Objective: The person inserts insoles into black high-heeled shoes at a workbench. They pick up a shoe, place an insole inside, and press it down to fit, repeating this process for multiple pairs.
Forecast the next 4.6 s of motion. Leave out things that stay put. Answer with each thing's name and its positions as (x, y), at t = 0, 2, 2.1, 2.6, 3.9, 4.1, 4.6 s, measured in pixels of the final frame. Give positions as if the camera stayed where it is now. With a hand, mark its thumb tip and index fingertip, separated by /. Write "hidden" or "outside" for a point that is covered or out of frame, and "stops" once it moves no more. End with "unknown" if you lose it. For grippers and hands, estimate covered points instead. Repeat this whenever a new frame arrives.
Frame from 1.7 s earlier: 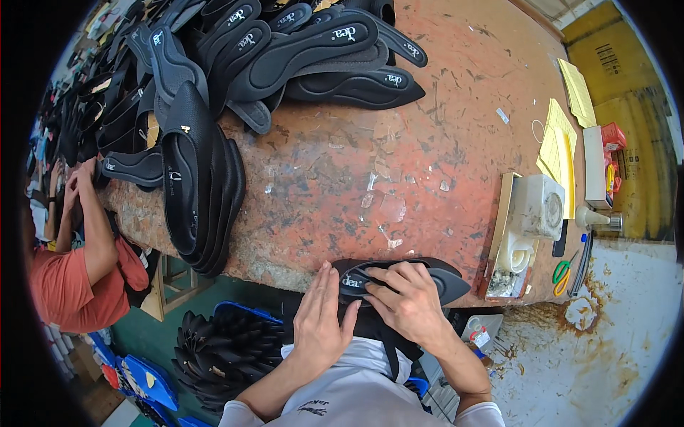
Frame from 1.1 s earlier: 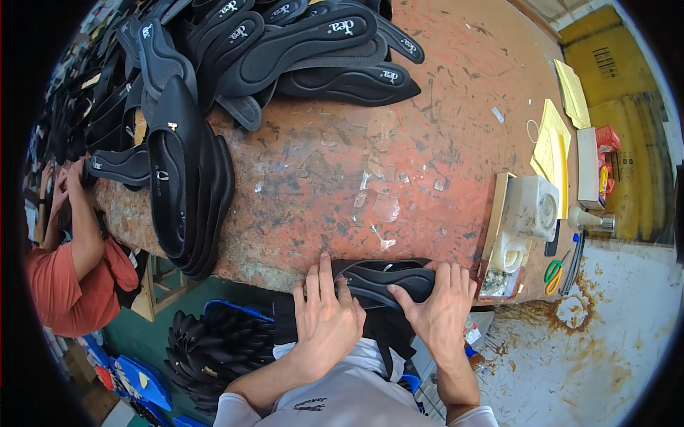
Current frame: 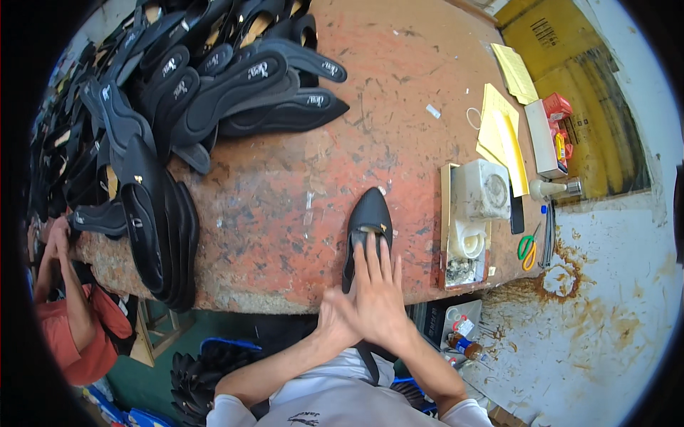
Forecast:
black pointed shoe: (369, 243) (126, 200) stops
black pointed shoe: (286, 117) (264, 97) (252, 95) (342, 278) (336, 301) stops
black insole with white logo: (367, 254) (126, 220) stops
black insole with white logo: hidden (394, 132) (385, 136) (422, 311) (327, 300) (331, 298) (333, 301)
left hand: (373, 314)/(370, 293) (315, 99)/(314, 87) (300, 91)/(300, 80) (308, 318)/(287, 308) (303, 324)/(283, 296) stops
right hand: (326, 297)/(365, 244) (422, 171)/(431, 152) (412, 177)/(425, 158) (420, 330)/(434, 315) (313, 314)/(312, 301) (310, 314)/(310, 299) (343, 305)/(367, 285)

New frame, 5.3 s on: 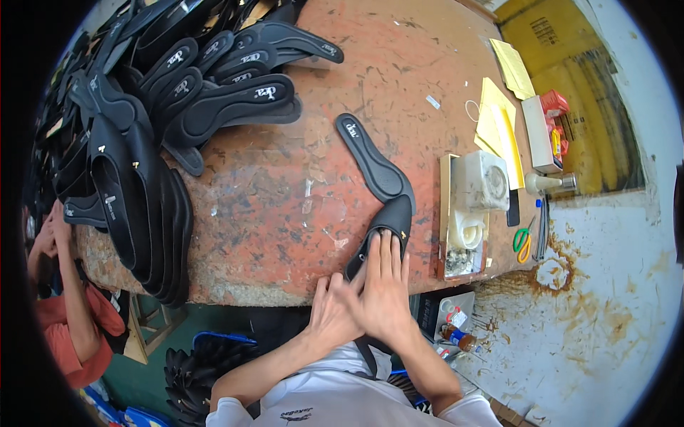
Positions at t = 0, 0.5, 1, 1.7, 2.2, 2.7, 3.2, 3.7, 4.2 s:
black pointed shoe: (382, 243) (385, 240) (386, 239) (112, 201) (107, 196) (101, 190) stops
black pointed shoe: (171, 23) (171, 23) (171, 23) (171, 23) (171, 23) (278, 59) (358, 276) (344, 281) (347, 283)
black insole with white logo: (374, 165) (374, 165) (374, 165) (374, 165) (389, 168) (427, 266) (351, 280) (328, 281) (337, 283)
left hand: (370, 305)/(377, 278) (383, 308)/(374, 279) (380, 315)/(373, 292) (159, 270)/(145, 266) (148, 79)/(133, 47) (188, 157)/(187, 144) (300, 304)/(274, 275) (304, 313)/(285, 284) (307, 310)/(290, 287)
right hand: (337, 285)/(381, 238) (337, 270)/(384, 233) (340, 238)/(384, 228) (176, 297)/(185, 245) (368, 147)/(390, 129) (396, 281)/(430, 266) (359, 302)/(356, 288) (321, 300)/(320, 287) (346, 292)/(374, 264)

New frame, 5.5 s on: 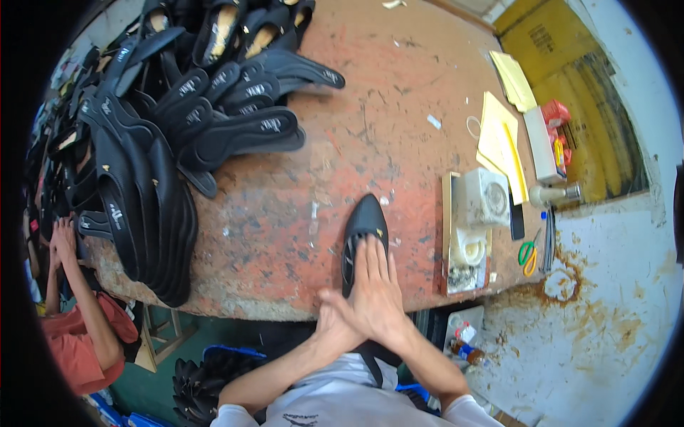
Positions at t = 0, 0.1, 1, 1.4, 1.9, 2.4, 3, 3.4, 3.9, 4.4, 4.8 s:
black pointed shoe: (366, 246) (368, 245) (323, 249) (219, 249) stops
black pointed shoe: (221, 32) (221, 32) (221, 32) (221, 32) (221, 32) (221, 32) (309, 146) (356, 299) stops
black insole with white logo: hidden hidden (247, 131) (321, 118) (340, 161) (476, 204) (497, 304) (378, 311) (340, 304) (344, 303) (349, 305)
black insole with white logo: hidden hidden hidden (381, 171) (383, 217) (404, 191) stops
grey insole: hidden hidden hidden (318, 158) (365, 145) stops
left hand: (379, 315)/(370, 294) (382, 316)/(370, 299) (346, 310)/(331, 267) (275, 299)/(243, 264) (376, 231)/(362, 193) (356, 92)/(351, 79) (290, 231)/(243, 224) (316, 320)/(287, 290) (314, 323)/(288, 294) (315, 320)/(301, 301) (316, 323)/(302, 305)
right hand: (324, 293)/(367, 244) (326, 288)/(369, 242) (271, 141)/(260, 110) (408, 176)/(411, 175) (349, 170)/(353, 151) (489, 190)/(489, 166) (487, 325)/(484, 273) (384, 331)/(389, 314) (336, 320)/(335, 310) (334, 320)/(337, 299) (359, 308)/(383, 289)

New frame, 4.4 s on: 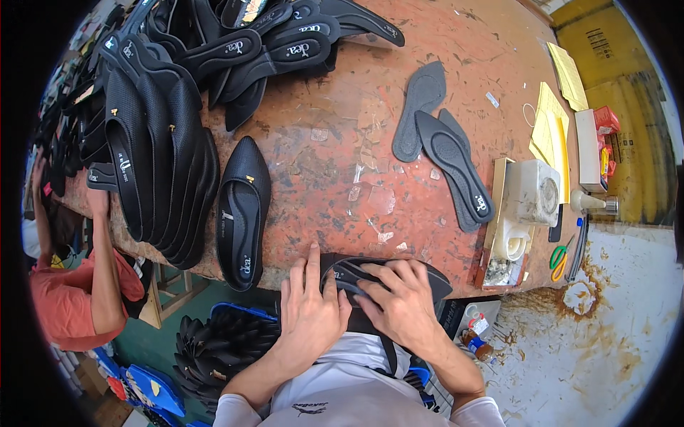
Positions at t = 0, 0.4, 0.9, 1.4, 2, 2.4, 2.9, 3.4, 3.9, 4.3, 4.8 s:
black pointed shoe: (385, 281) (382, 283) (418, 233) (419, 226) (419, 230) (419, 233) (276, 177) (228, 192) stops
black insole with white logo: (372, 281) (377, 283) (412, 264) hidden hidden hidden hidden (227, 210) stops
black insole with white logo: (454, 165) (454, 165) (454, 165) (454, 165) (454, 165) (454, 165) (454, 165) (415, 192) (486, 231) (471, 230) (546, 288)
black insole with grey underside: (460, 176) (460, 176) (460, 176) (460, 176) (460, 176) (460, 176) (460, 176) (423, 207) (475, 247) (428, 251) (456, 167)
grey insole: (418, 111) (418, 111) (418, 111) (418, 111) (418, 111) (418, 111) (418, 111) (398, 134) (429, 140) (438, 145) (438, 145)
left hand: (339, 297)/(326, 274) (340, 300)/(326, 278) (400, 314)/(399, 296) (408, 307)/(407, 271) (413, 303)/(411, 274) (419, 301)/(409, 279) (303, 275)/(285, 268) (388, 221)/(369, 186) (408, 155)/(397, 119) (412, 285)/(425, 242) (451, 87)/(429, 64)
right hand: (360, 299)/(368, 276) (387, 288)/(418, 271) (385, 312)/(405, 276) (365, 267)/(420, 224) (363, 264)/(418, 220) (372, 249)/(418, 216) (444, 235)/(456, 203) (416, 228)/(440, 190) (484, 262)/(497, 226) (481, 259)/(477, 227) (549, 311)/(543, 276)

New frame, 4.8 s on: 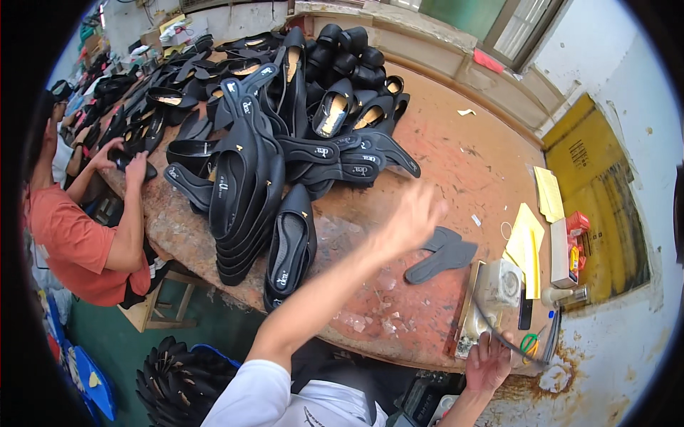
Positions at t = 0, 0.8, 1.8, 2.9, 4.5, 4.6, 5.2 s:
black pointed shoe: (333, 109) (392, 295) (382, 333) (396, 327) (392, 313) (387, 314) (284, 245)
black insole with white logo: (500, 333) (476, 357) (374, 329) (391, 332) hidden hidden (278, 262)
black insole with grey underside: (441, 262) (441, 262) (441, 262) (441, 262) (441, 262) (441, 262) (378, 280)
left hand: (438, 206)/(428, 191) (354, 323)/(344, 303) (345, 354)/(338, 326) (358, 366)/(360, 354) (385, 366)/(383, 348) (377, 367)/(373, 352) (279, 321)/(271, 298)
right hand: (506, 351)/(500, 329) (470, 372)/(475, 353) (358, 346)/(358, 335) (396, 330)/(403, 317) (389, 310)/(404, 300) (403, 316)/(407, 304) (405, 303)/(404, 292)

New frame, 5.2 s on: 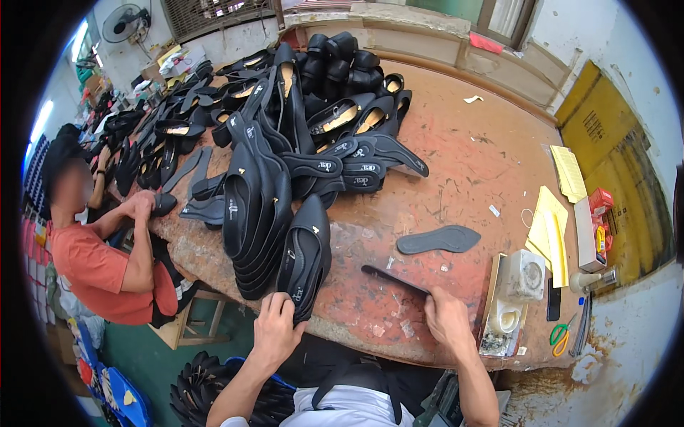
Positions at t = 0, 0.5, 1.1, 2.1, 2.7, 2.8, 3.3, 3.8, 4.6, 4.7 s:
black pointed shoe: hidden (374, 163) (404, 315) (407, 338) (408, 340) (406, 340) (417, 336) (434, 314) (437, 310) (440, 311)
black insole with grey underside: (401, 283) (421, 313) (426, 359) (397, 337) (402, 339) (402, 339) (410, 343) (430, 324) hidden hidden
left hand: (305, 329)/(295, 307) (382, 192)/(381, 179) (374, 348)/(355, 333) (372, 356)/(361, 329) (373, 356)/(364, 336) (373, 357)/(363, 336) (387, 371)/(387, 360) (420, 374)/(424, 348) (417, 377)/(414, 362) (418, 377)/(415, 361)
right hand: (430, 304)/(429, 293) (409, 323)/(423, 308) (421, 379)/(437, 360) (388, 350)/(388, 342) (407, 345)/(431, 327) (407, 346)/(434, 328) (423, 329)/(429, 317) (386, 347)/(433, 317) (401, 312)/(437, 305) (403, 309)/(438, 304)

